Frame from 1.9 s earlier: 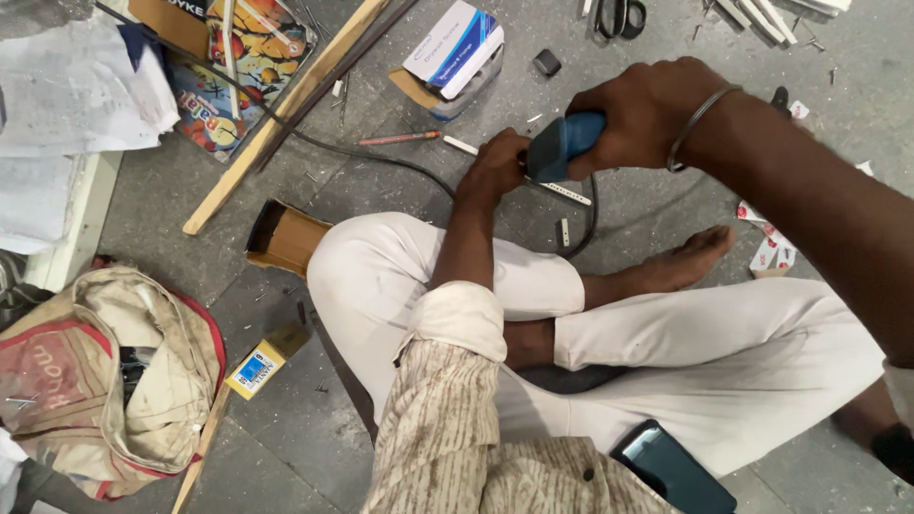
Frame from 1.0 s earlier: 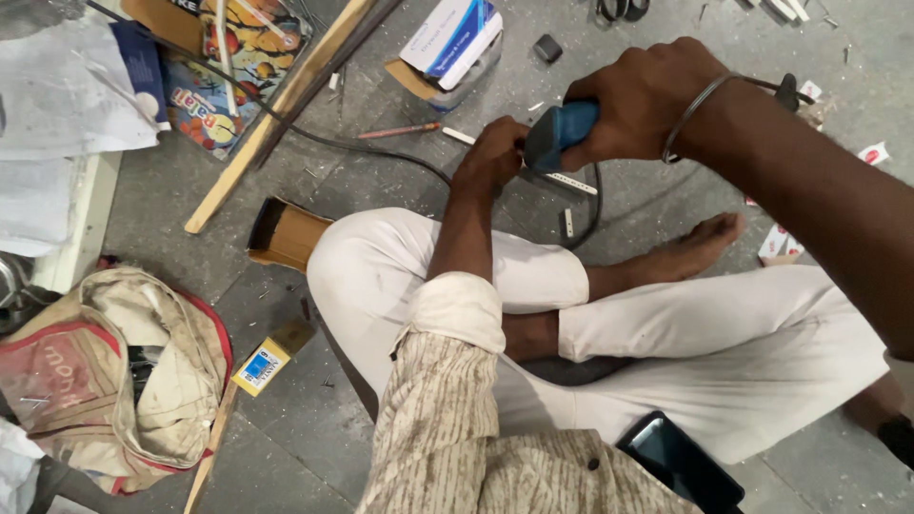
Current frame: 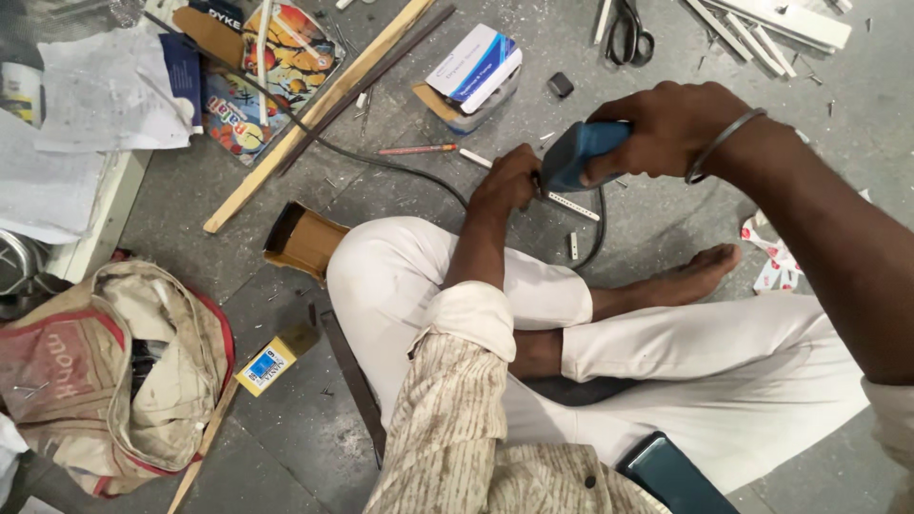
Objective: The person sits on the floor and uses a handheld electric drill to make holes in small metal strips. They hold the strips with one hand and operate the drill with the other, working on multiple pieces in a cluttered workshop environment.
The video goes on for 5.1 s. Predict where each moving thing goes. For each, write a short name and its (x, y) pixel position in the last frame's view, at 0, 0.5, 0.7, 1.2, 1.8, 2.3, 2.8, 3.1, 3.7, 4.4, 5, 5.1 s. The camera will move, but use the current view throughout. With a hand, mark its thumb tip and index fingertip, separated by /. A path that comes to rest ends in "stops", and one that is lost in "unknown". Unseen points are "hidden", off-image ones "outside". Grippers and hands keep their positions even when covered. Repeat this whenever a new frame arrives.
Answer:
right hand: (589, 182)/(599, 132) (587, 176)/(600, 121) (589, 175)/(599, 122) (588, 181)/(603, 126) (580, 200)/(593, 142) (574, 198)/(596, 140) (583, 195)/(606, 142) (587, 188)/(604, 146) (585, 178)/(597, 133) (584, 173)/(600, 127) stops

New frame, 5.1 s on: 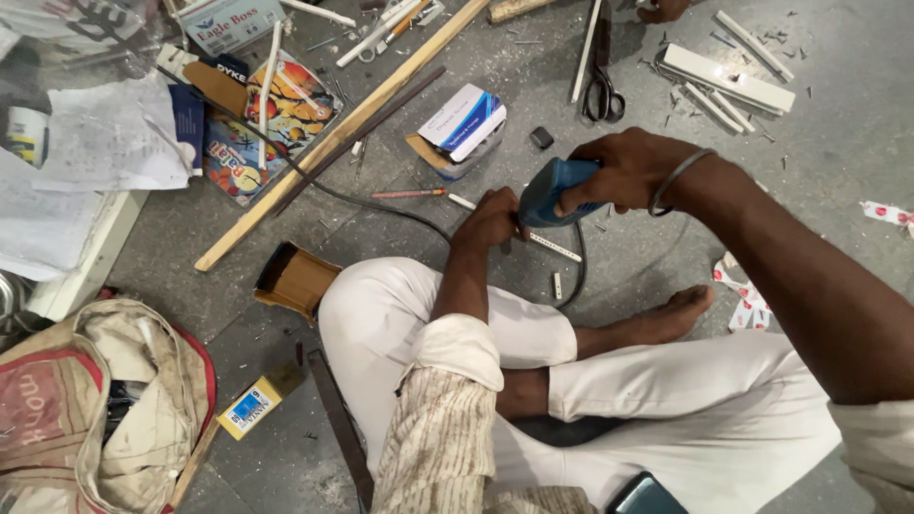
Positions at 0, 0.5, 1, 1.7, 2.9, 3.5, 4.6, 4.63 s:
left hand: (523, 226)/(517, 220) (525, 223)/(521, 221) (524, 227)/(517, 222) (514, 211)/(516, 206) (498, 223)/(501, 214) (498, 217)/(500, 212) (509, 220)/(509, 217) (510, 221)/(508, 217)
right hand: (558, 211)/(572, 172) (559, 212)/(573, 167) (562, 209)/(574, 168) (564, 216)/(570, 181) (547, 229)/(567, 187) (541, 235)/(565, 192) (545, 219)/(561, 176) (546, 219)/(561, 176)

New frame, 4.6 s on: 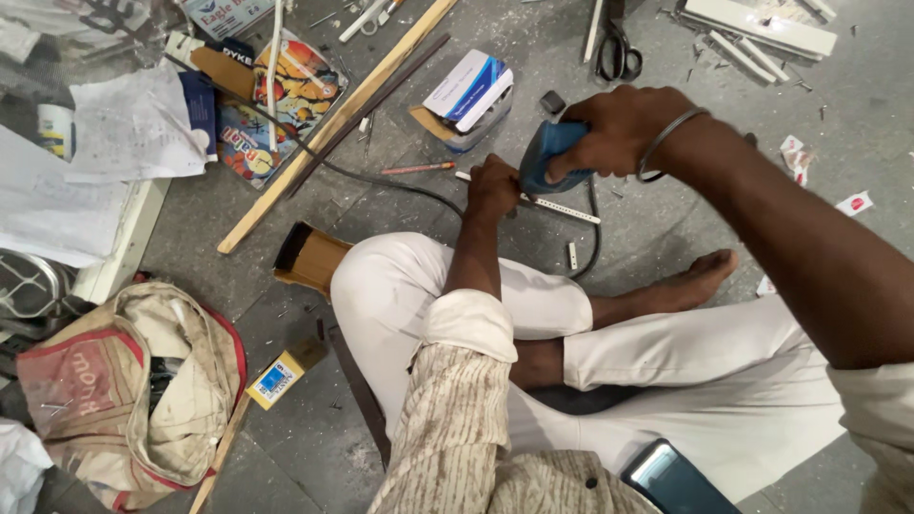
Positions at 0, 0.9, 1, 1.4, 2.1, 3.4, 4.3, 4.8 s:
left hand: (525, 189)/(523, 185) (531, 199)/(527, 191) (531, 199)/(528, 191) (511, 181)/(521, 172) (500, 183)/(516, 172) (503, 183)/(513, 177) stops
right hand: (552, 181)/(571, 137) (557, 178)/(577, 136) (555, 179)/(574, 134) (558, 194)/(576, 141) (561, 186)/(584, 136) (556, 187)/(591, 151) stops

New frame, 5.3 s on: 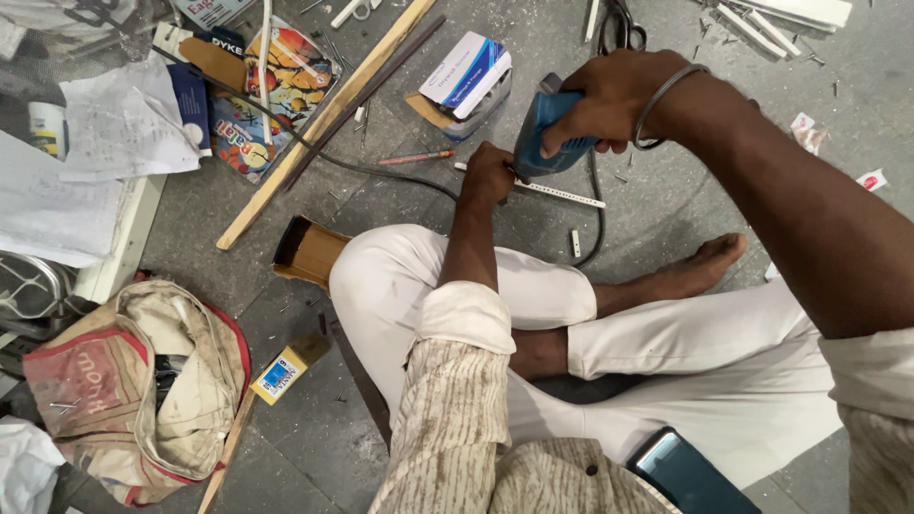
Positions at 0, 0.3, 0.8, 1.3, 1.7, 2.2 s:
left hand: (510, 175)/(524, 172) (512, 174)/(525, 172) (516, 168)/(517, 162) (499, 159)/(512, 156) (517, 167)/(518, 163) (517, 168)/(515, 162)
right hand: (546, 152)/(583, 133) (545, 154)/(582, 130) (549, 175)/(572, 115) (554, 174)/(583, 119) (549, 181)/(579, 136) (546, 182)/(586, 142)

